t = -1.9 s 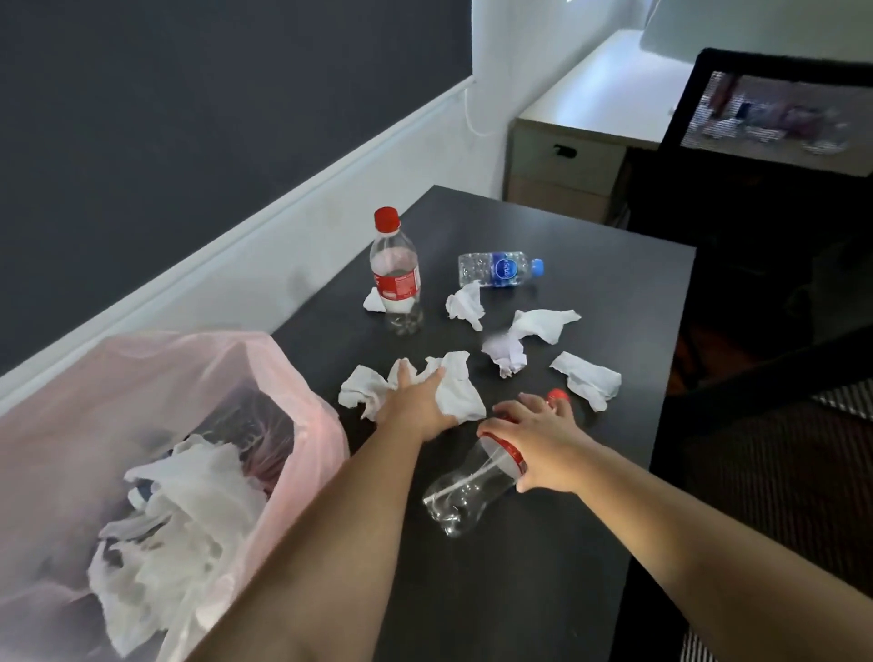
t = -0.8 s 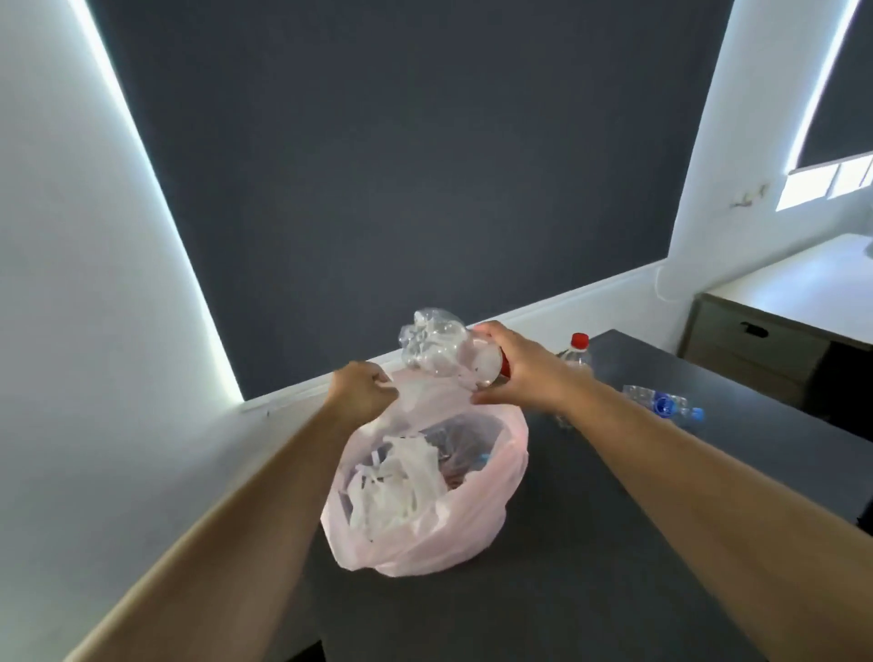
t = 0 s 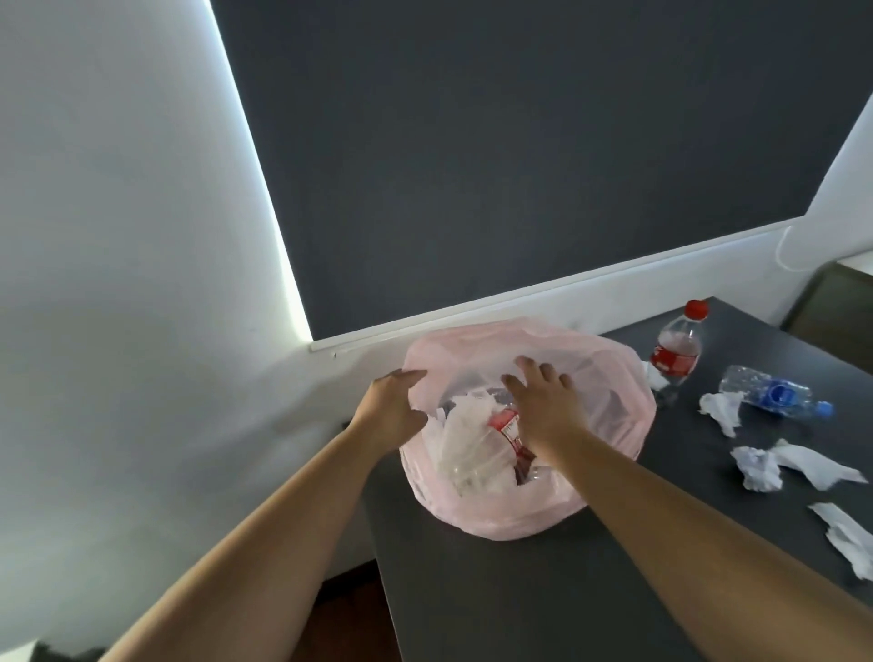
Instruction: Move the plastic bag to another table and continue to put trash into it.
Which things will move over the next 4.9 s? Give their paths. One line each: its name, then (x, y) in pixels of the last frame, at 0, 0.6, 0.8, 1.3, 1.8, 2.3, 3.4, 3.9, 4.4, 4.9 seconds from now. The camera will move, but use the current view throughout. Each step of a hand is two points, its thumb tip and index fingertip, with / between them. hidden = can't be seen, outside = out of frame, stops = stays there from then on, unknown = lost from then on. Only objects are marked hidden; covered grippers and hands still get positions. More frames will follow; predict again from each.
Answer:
pink plastic bag: (518, 430) (552, 425) (600, 439) (709, 529) (763, 571) (844, 559) (854, 491) (853, 443) outside outside
clear bottle with red label: (513, 437) (609, 469) stops
left hand: (416, 410)/(423, 366) (475, 409)/(470, 354) (525, 428)/(508, 366) (631, 537)/(613, 450) (829, 613)/(751, 519) outside (726, 566)/(654, 530) (837, 581)/(773, 576) outside/(849, 387) (861, 541)/(782, 438)
right hand: (529, 414)/(507, 367) (683, 412)/(670, 384) (753, 421)/(721, 377) outside/(825, 453) outside outside (827, 401)/(765, 368) (715, 349)/(672, 327) (782, 350)/(771, 355) (814, 473)/(737, 405)

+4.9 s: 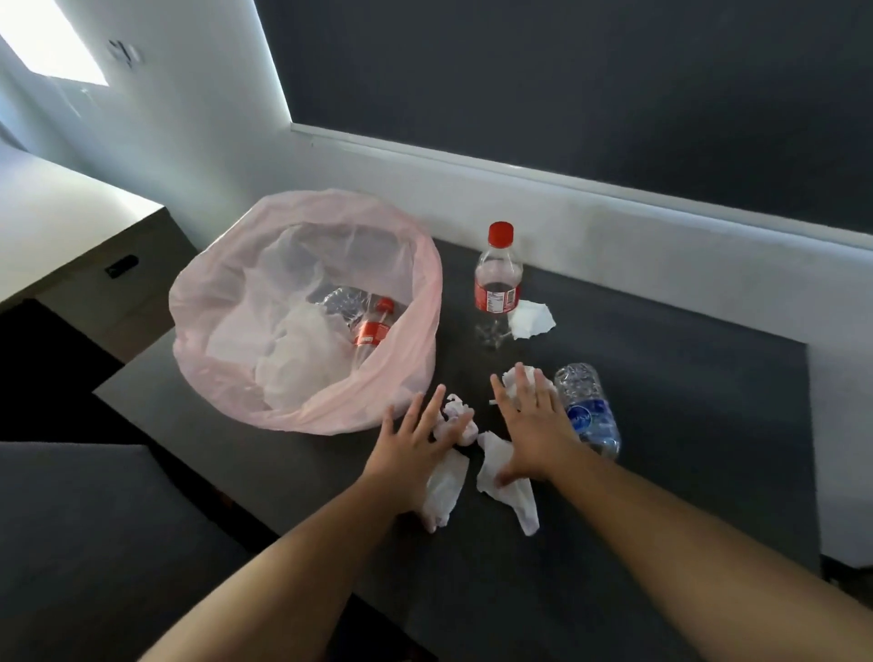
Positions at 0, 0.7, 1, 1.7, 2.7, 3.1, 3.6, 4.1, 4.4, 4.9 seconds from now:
pink plastic bag: (308, 314) (308, 314) (308, 314) (308, 314) (308, 314) (308, 314) (304, 314) (336, 317) (365, 299) (399, 312)
clear bottle with red label: (496, 288) (496, 288) (496, 288) (496, 288) (366, 119) (197, 279) (247, 279) (236, 318) stops
small bottle with blue label: (588, 412) (588, 412) (588, 412) (588, 412) (517, 226) (358, 290) (351, 303) stops
crumpled paper and tissue: (445, 480) (430, 340) (290, 301) hidden hidden hidden hidden hidden hidden hidden
bunch of white tissues: (509, 478) (459, 274) (339, 246) hidden hidden hidden hidden hidden hidden hidden
left hand: (437, 524)/(469, 407) (447, 295)/(416, 270) (280, 269)/(240, 269) (463, 249)/(453, 195) (328, 15)/outside (250, 232)/(234, 214) (321, 326)/(322, 301) (254, 301)/(232, 271) (253, 294)/(289, 275) (320, 297)/(309, 259)
right hand: (494, 477)/(498, 370) (460, 272)/(459, 270) (349, 246)/(349, 244) (537, 264)/(532, 261) (497, 220)/(538, 187) (324, 277)/(363, 261) (426, 291)/(409, 263) (468, 249)/(451, 219) (471, 185)/(474, 182) (526, 338)/(518, 333)

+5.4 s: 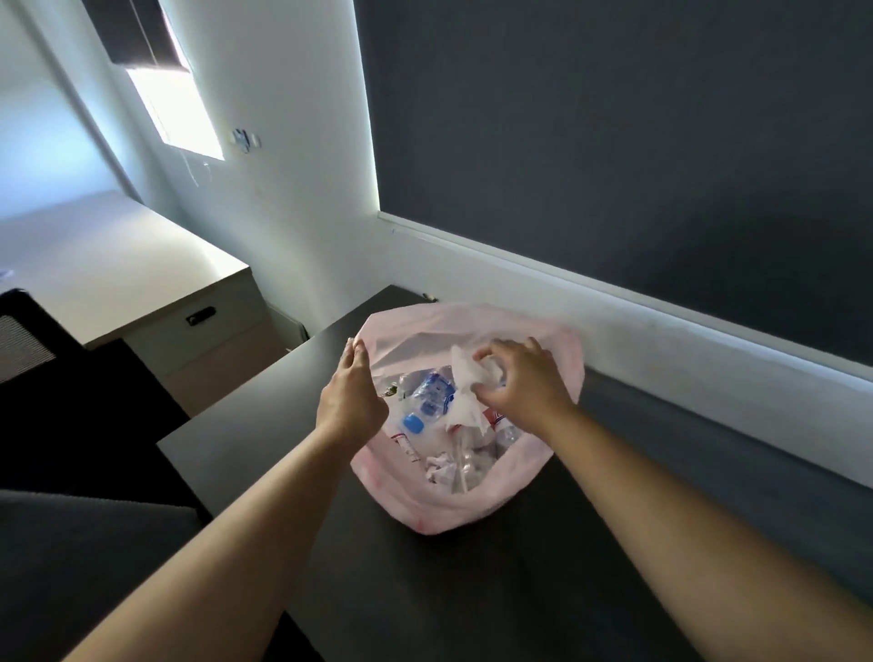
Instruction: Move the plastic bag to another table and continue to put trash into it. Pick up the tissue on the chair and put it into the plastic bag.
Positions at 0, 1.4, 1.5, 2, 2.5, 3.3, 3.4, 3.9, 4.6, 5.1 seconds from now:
pink plastic bag: (461, 414) (515, 436) (503, 436) stops
small white tissue: (473, 378) (517, 468) (517, 468) hidden hidden hidden hidden hidden hidden hidden
black mesh office chair: (75, 560) (75, 560) (75, 560) (286, 660) outside outside outside outside stops
left hand: (366, 398)/(356, 336) (431, 440)/(434, 371) (420, 427)/(410, 357) (55, 644)/(8, 582) outside outside outside outside outside outside
right hand: (475, 383)/(479, 366) (607, 425)/(606, 395) (605, 419)/(612, 396) outside outside outside outside outside outside outside

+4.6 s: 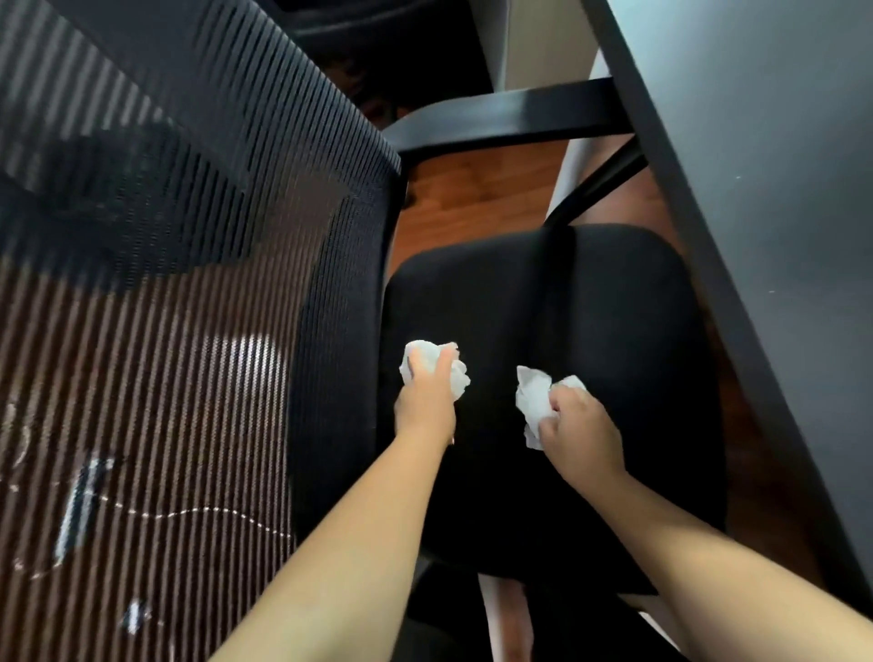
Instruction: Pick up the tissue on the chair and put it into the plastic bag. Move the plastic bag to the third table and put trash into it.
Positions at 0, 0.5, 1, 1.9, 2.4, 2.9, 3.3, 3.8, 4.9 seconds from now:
black mesh office chair: (348, 355) (348, 355) (348, 355) (348, 355) (348, 355) (299, 284) (369, 307) (546, 415) outside
long twisted white tissues: (435, 369) (454, 414) (507, 203) hidden hidden hidden hidden hidden hidden
crumpled white tissue: (542, 400) (560, 386) outside hidden hidden hidden hidden hidden hidden
left hand: (433, 399)/(446, 345) (434, 422)/(443, 409) (498, 116)/(522, 115) unknown
right hand: (552, 421)/(552, 413) (549, 422)/(538, 431) (871, 200)/(757, 185) unknown

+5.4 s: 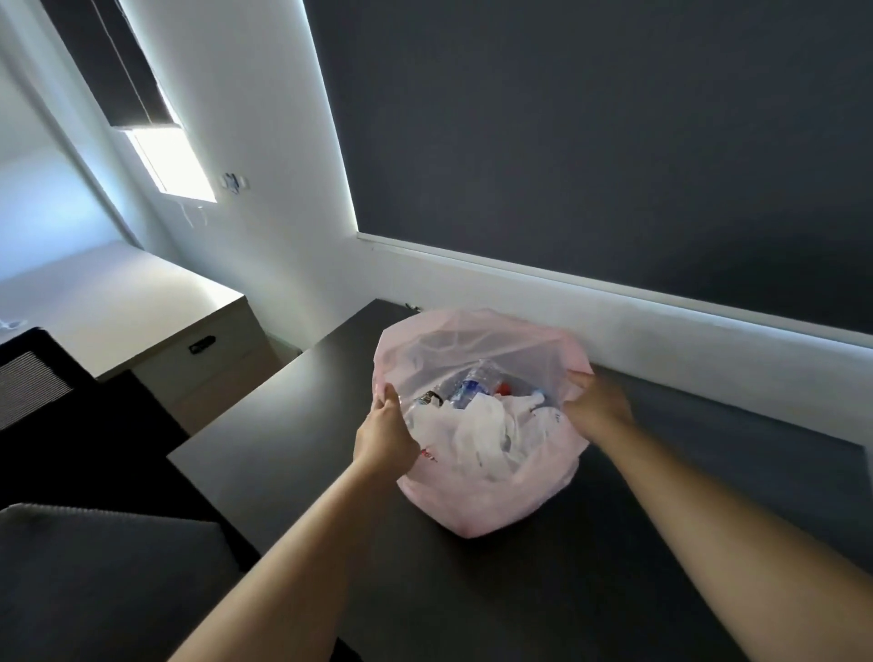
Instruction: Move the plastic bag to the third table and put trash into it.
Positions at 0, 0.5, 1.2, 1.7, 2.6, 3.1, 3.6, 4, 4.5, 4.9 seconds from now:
pink plastic bag: (480, 420) (509, 391) hidden hidden hidden hidden hidden hidden hidden hidden
left hand: (405, 440)/(388, 383) (399, 367)/(401, 301) unknown
right hand: (561, 397)/(562, 373) (671, 375)/(661, 301) unknown

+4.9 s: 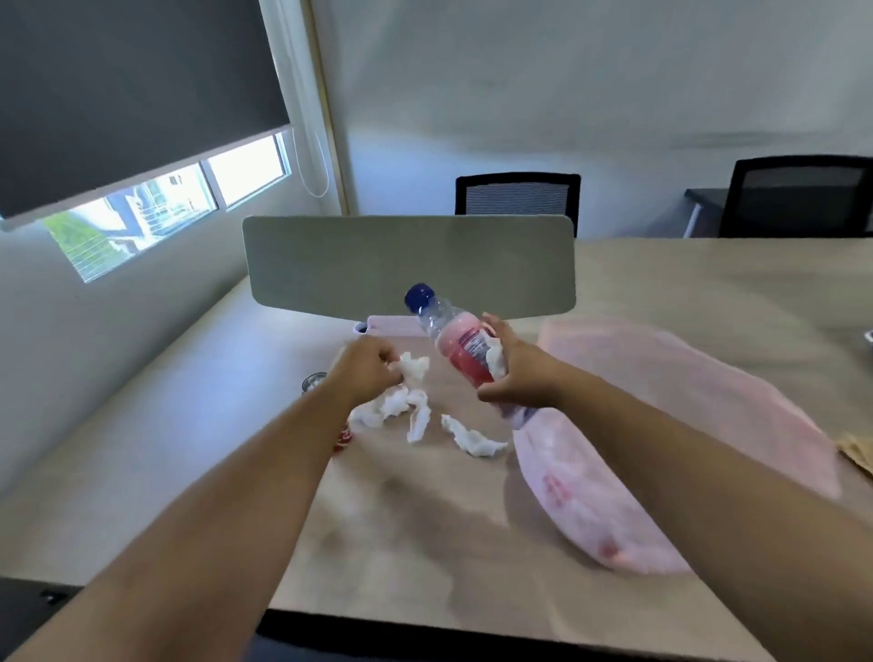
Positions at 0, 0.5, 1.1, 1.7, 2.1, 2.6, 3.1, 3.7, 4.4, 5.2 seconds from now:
pink plastic bag: (668, 437) (668, 437) (634, 454) (607, 432) stops
pair of white tissues: (411, 369) (654, 373) hidden hidden hidden hidden hidden hidden hidden hidden
small crumpled tissue: (494, 355) (780, 360) (613, 455) hidden hidden hidden hidden hidden hidden hidden
pink-label bottle with blue cap: (467, 348) (774, 395) (596, 442) (587, 441) (587, 441) (587, 441) (587, 441) (587, 441) (587, 441) hidden
white and yellowish tissues: (285, 478) (285, 478) (285, 478) (285, 478) (285, 478) (299, 455) (308, 476) (344, 318) (584, 419) (584, 419)
cluster of white tissue scraps: (406, 408) (406, 408) (406, 408) (406, 408) (406, 408) (398, 402) (396, 427) (441, 317) (671, 410) hidden
left hand: (396, 375)/(395, 374) (645, 393)/(631, 375) (521, 398)/(526, 357) (503, 378)/(508, 346) (299, 473)/(296, 437) (288, 459)/(293, 450) (293, 476)/(298, 474) (333, 326)/(334, 320) (638, 415)/(621, 353) (325, 401)/(313, 354)
right hand: (475, 396)/(484, 313) (804, 422)/(757, 388) (618, 476)/(604, 411) (548, 365)/(545, 326) (429, 436)/(419, 402) (423, 411)/(421, 415) (409, 435)/(393, 439) (460, 317)/(437, 312) (697, 402)/(653, 382) (381, 392)/(366, 387)

